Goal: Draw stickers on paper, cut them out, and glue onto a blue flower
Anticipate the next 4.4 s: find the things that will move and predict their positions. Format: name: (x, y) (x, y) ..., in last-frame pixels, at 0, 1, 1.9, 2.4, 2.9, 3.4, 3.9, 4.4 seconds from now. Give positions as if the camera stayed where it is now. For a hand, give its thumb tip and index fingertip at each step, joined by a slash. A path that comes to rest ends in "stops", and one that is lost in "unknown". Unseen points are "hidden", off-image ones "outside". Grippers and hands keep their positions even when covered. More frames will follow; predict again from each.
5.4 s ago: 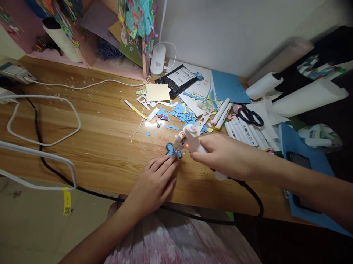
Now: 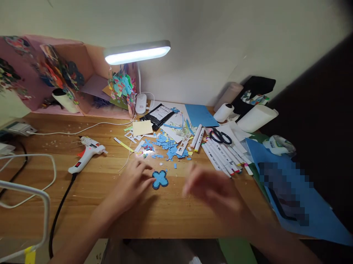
blue paper flower: (160, 179) (157, 160) stops
white thread spool: (223, 113) (223, 113) (207, 139) (190, 167) (200, 176) (210, 186) (196, 199) (202, 161)
left hand: (152, 178)/(151, 172) (158, 157)/(155, 159) (154, 149)/(155, 152) (166, 164)/(172, 159) (169, 168)/(168, 174) (157, 150)/(158, 154) (139, 142)/(135, 142) (151, 147)/(148, 154)
right hand: (194, 174)/(187, 178) (209, 141)/(205, 139) unknown

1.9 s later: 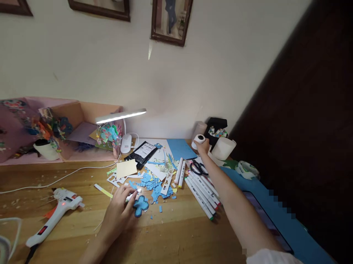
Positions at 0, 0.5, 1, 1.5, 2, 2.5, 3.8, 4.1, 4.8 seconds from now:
white thread spool: (186, 177) (172, 211) (181, 221) (192, 233) (181, 254) (185, 201) (187, 194) stops
black scissors: (197, 168) (197, 168) (197, 168) (197, 168) (197, 168) (197, 168) (196, 164) (207, 162) (165, 222)
left hand: (137, 195)/(139, 197) (148, 212)/(155, 204) (152, 215)/(151, 223) (139, 196)/(141, 200) (122, 190)/(117, 190) (133, 193)/(131, 202) (120, 188)/(119, 197) (122, 189)/(118, 197) (121, 186)/(118, 192)

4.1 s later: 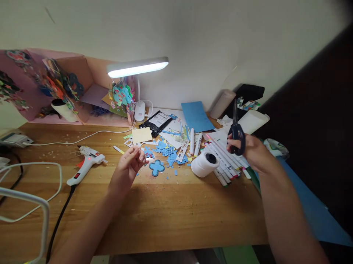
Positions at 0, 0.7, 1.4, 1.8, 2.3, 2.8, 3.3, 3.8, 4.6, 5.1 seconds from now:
black scissors: (236, 132) (183, 180) (183, 178) (183, 179) (181, 178) (180, 177) (184, 180) (190, 180) (213, 172) (199, 168)
left hand: (141, 150)/(138, 157) (140, 148)/(137, 153) (144, 149)/(141, 156) (144, 149)/(140, 156) (146, 150)/(141, 157) (145, 149)/(138, 157) (134, 152)/(131, 155) (128, 147)/(125, 147) (185, 158)/(185, 162) (176, 159)/(174, 163)
right hand: (226, 138)/(228, 138) (193, 175)/(175, 193) (198, 174)/(175, 189) (197, 176)/(177, 191) (197, 176)/(172, 190) (197, 177)/(171, 189) (208, 179)/(179, 193) (217, 183)/(183, 195) (221, 175)/(193, 184) (202, 163)/(188, 173)

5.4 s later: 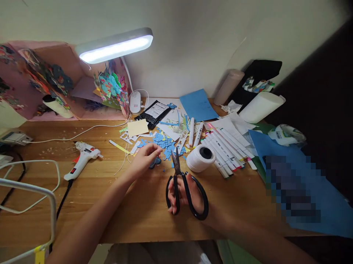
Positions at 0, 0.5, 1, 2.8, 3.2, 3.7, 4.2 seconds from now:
black scissors: (181, 182) (182, 169) (182, 170) hidden (188, 185) (191, 170) (191, 174)
left hand: (164, 149)/(162, 153) (163, 154)/(159, 158) (161, 153)/(157, 158) (132, 141)/(132, 139) (187, 154)/(187, 155) (169, 154)/(169, 158) (152, 160)/(150, 163)
right hand: (190, 171)/(171, 188) (190, 157)/(174, 178) (192, 160)/(177, 180) unknown

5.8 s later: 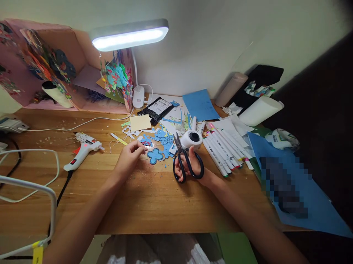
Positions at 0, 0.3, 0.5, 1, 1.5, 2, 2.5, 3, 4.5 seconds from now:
black scissors: hidden (183, 154) (184, 155) (181, 152) (181, 152) (180, 153) (183, 158) (194, 158) (224, 145)
left hand: (146, 148)/(145, 153) (146, 148)/(144, 153) (145, 148)/(144, 152) (144, 148)/(144, 153) (144, 149)/(143, 153) (141, 147)/(140, 152) (115, 136)/(116, 135) (125, 134)/(126, 129) (172, 156)/(170, 161)

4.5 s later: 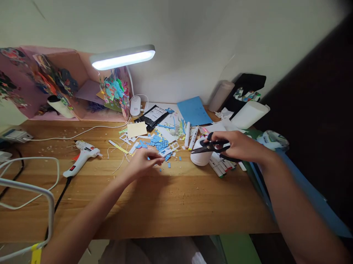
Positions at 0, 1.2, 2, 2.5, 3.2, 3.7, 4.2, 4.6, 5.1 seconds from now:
black scissors: (213, 147) (208, 158) (187, 160) (186, 157) (186, 155) (185, 156) (187, 164) (189, 173) (245, 163)
left hand: (165, 159)/(164, 164) (154, 150)/(153, 153) (154, 152)/(151, 157) (155, 154)/(151, 159) (155, 155)/(151, 160) (154, 154)/(151, 160) (151, 153)/(153, 157) (120, 147)/(122, 148) (194, 147)/(194, 138)
right hand: (222, 148)/(212, 146) (224, 163)/(196, 174) (195, 151)/(179, 168) (200, 148)/(175, 166) (202, 148)/(180, 164) (201, 150)/(180, 166) unknown

